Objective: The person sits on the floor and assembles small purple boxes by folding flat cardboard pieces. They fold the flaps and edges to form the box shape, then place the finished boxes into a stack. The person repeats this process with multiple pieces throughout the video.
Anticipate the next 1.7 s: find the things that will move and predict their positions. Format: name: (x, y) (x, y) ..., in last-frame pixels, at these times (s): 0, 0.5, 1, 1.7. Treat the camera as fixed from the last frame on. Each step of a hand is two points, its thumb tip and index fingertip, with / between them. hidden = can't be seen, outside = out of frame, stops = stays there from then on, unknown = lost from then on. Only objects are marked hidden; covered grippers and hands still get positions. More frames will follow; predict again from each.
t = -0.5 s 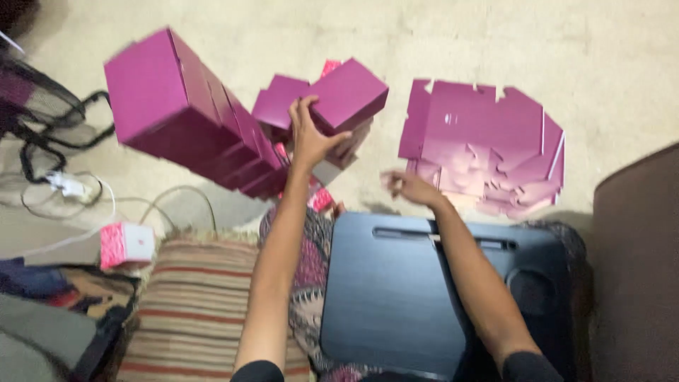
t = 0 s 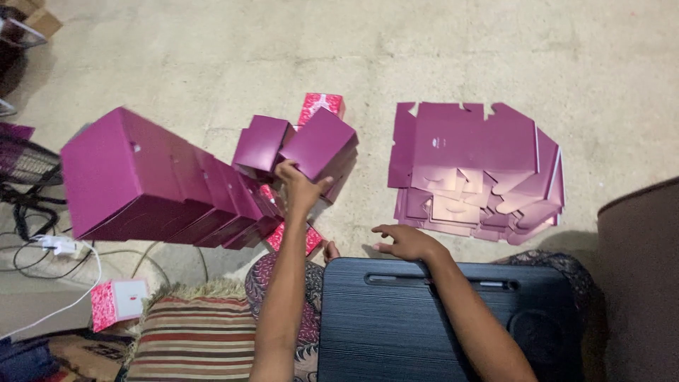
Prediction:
left hand: (331, 182)/(296, 164) (401, 189)/(397, 170) (417, 178)/(391, 157) (403, 180)/(388, 168)
right hand: (376, 247)/(372, 232) (375, 245)/(375, 231) (384, 254)/(391, 255) (381, 252)/(387, 248)

